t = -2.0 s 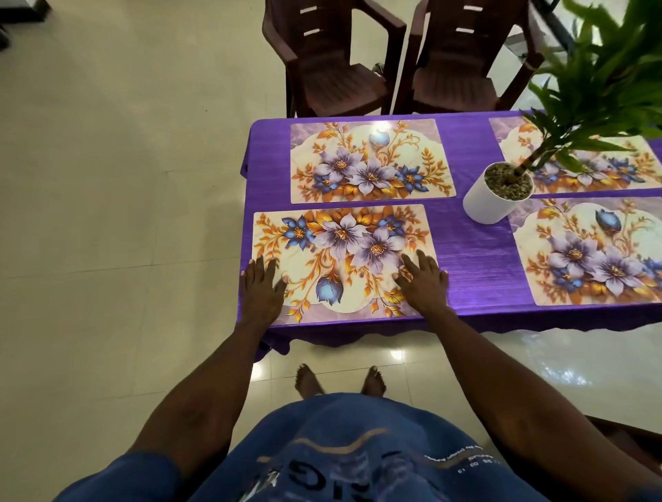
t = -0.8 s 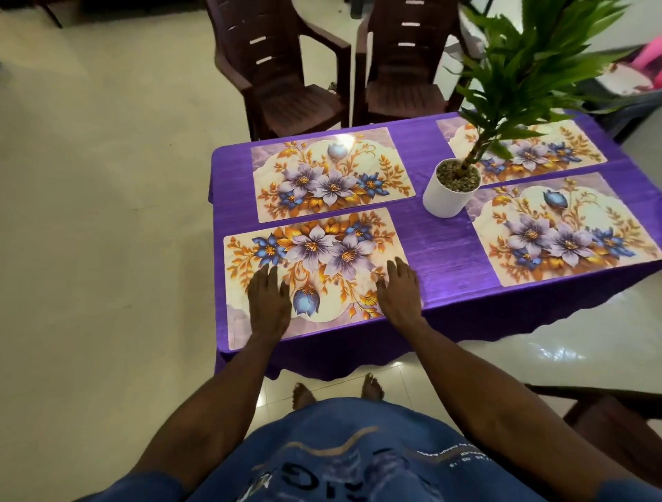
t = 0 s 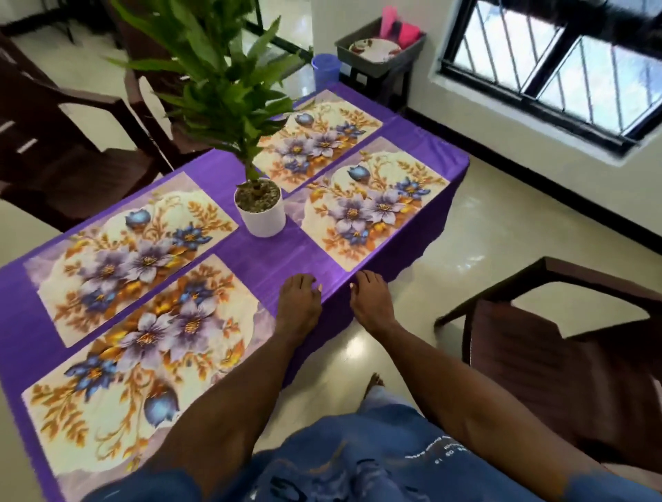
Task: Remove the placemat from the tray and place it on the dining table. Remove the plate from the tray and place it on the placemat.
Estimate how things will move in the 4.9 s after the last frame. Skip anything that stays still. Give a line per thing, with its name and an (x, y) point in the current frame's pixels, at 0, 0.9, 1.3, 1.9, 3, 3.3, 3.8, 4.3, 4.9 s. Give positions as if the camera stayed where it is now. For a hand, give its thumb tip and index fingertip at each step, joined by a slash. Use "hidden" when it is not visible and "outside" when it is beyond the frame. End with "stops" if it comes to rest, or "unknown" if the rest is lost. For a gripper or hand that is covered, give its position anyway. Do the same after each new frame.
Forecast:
white plate with rose pattern: (374, 49) (374, 49) (374, 49) (374, 49) (374, 49) (374, 49) (376, 47) (373, 65) (374, 61)
left hand: (313, 291)/(310, 286) (397, 171)/(392, 169) (416, 136)/(413, 138) (466, 116)/(462, 117) (401, 41)/(396, 43) (388, 35)/(383, 35) (373, 27)/(364, 31) (361, 46)/(353, 51) (361, 39)/(358, 43)
right hand: (355, 285)/(356, 278) (429, 180)/(429, 174) (450, 146)/(447, 143) (496, 107)/(490, 106) (433, 31)/(429, 35) (414, 22)/(412, 25) (400, 22)/(398, 26) (392, 37)/(392, 41) (396, 33)/(393, 38)

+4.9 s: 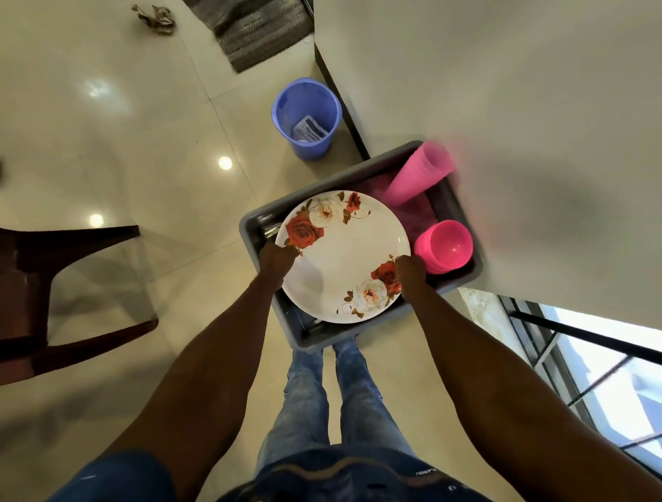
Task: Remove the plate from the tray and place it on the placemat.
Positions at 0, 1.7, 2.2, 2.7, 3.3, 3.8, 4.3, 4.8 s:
white plate with rose pattern: (342, 257) outside outside outside outside outside outside outside
left hand: (298, 254)/(293, 252) outside outside outside outside outside outside outside
right hand: (395, 264)/(385, 267) outside outside outside outside outside outside outside

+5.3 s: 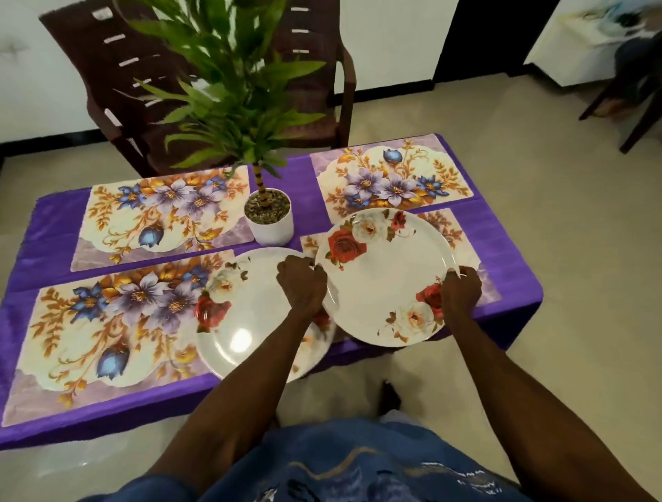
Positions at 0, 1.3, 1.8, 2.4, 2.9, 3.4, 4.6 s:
left hand: (316, 265)/(315, 269) (344, 276)/(325, 263) (346, 278)/(328, 263) (349, 278)/(324, 264) (339, 274)/(320, 263) (263, 319)/(244, 312) (181, 311)/(167, 311)
right hand: (456, 269)/(461, 267) (452, 256)/(448, 259) (449, 254)/(448, 257) (444, 257)/(444, 258) (433, 256)/(449, 244) (340, 287)/(341, 269) (273, 301)/(276, 294)

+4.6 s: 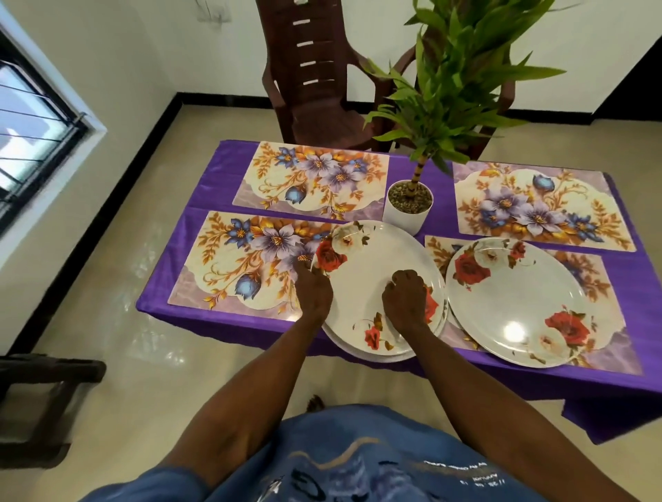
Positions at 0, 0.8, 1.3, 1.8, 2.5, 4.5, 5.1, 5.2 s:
white plate with rose pattern: (379, 287) (246, 258) (245, 265) (258, 265) stops
white plate with rose pattern: hidden (380, 293) (380, 293) (380, 293) (380, 293) (378, 298) (230, 258) (202, 254)
left hand: (319, 263)/(305, 259) (177, 262)/(177, 262) (183, 263)/(182, 265) (190, 267)/(193, 269) (193, 266)/(191, 271) (335, 247)/(327, 245) (174, 236)/(181, 245) (144, 241)/(153, 249)
right hand: (393, 283)/(395, 279) (300, 252)/(307, 247) unknown

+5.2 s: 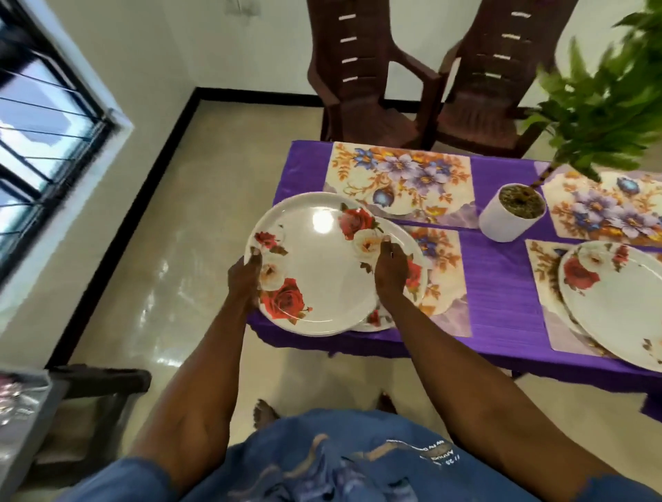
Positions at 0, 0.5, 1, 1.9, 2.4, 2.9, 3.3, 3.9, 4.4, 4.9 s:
white plate with rose pattern: (319, 263) (249, 231) (288, 194) (263, 140) (312, 107) (348, 98) (362, 107) (406, 127) (430, 147) (415, 143)
white plate with rose pattern: hidden hidden hidden hidden hidden hidden hidden hidden (447, 133) (466, 138)
left hand: (261, 251)/(265, 259) (189, 227)/(197, 229) (244, 179)/(249, 186) (247, 112)/(248, 122) (302, 73)/(304, 88) (361, 65)/(361, 85) (390, 78)/(382, 95) (448, 101)/(434, 116) (493, 140)/(476, 152) (505, 141)/(492, 148)
right hand: (387, 236)/(376, 245) (318, 258)/(336, 253) (318, 253)/(343, 255) (298, 150)/(295, 155) (339, 121)/(341, 132) (358, 116)/(357, 117) (349, 131)/(349, 130) (387, 150)/(389, 150) (390, 153)/(391, 155) (382, 127)/(382, 129)

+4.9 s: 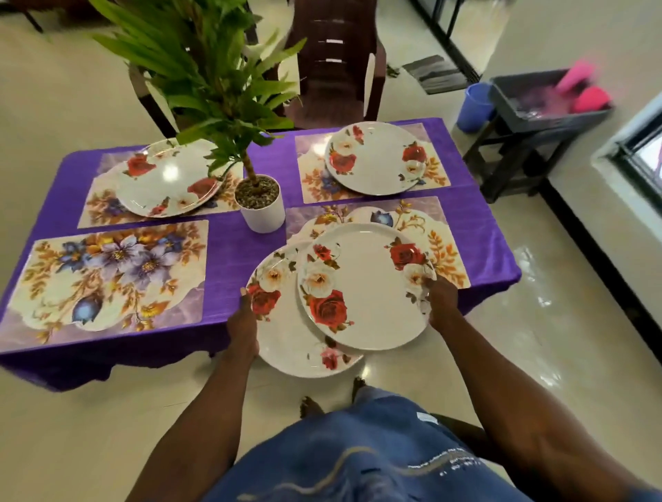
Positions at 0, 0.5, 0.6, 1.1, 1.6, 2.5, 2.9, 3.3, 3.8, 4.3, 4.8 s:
white plate with rose pattern: (366, 287) (369, 262) (368, 256) (366, 255) (364, 249) stops
white plate with rose pattern: (295, 321) (296, 355) (289, 362) (286, 352) (288, 364) (293, 364) (291, 360) (289, 357) (287, 353) (177, 338) (107, 319)
left hand: (250, 289)/(261, 305) (237, 321)/(250, 336) (227, 328)/(239, 343) (224, 325)/(237, 328) (220, 340)/(250, 344) (220, 339)/(239, 346) unknown
right hand: (420, 280)/(418, 277) (427, 267)/(425, 262) (424, 266)/(421, 260) (422, 256)/(418, 253) (421, 257)/(420, 263) (418, 256)/(430, 263) unknown

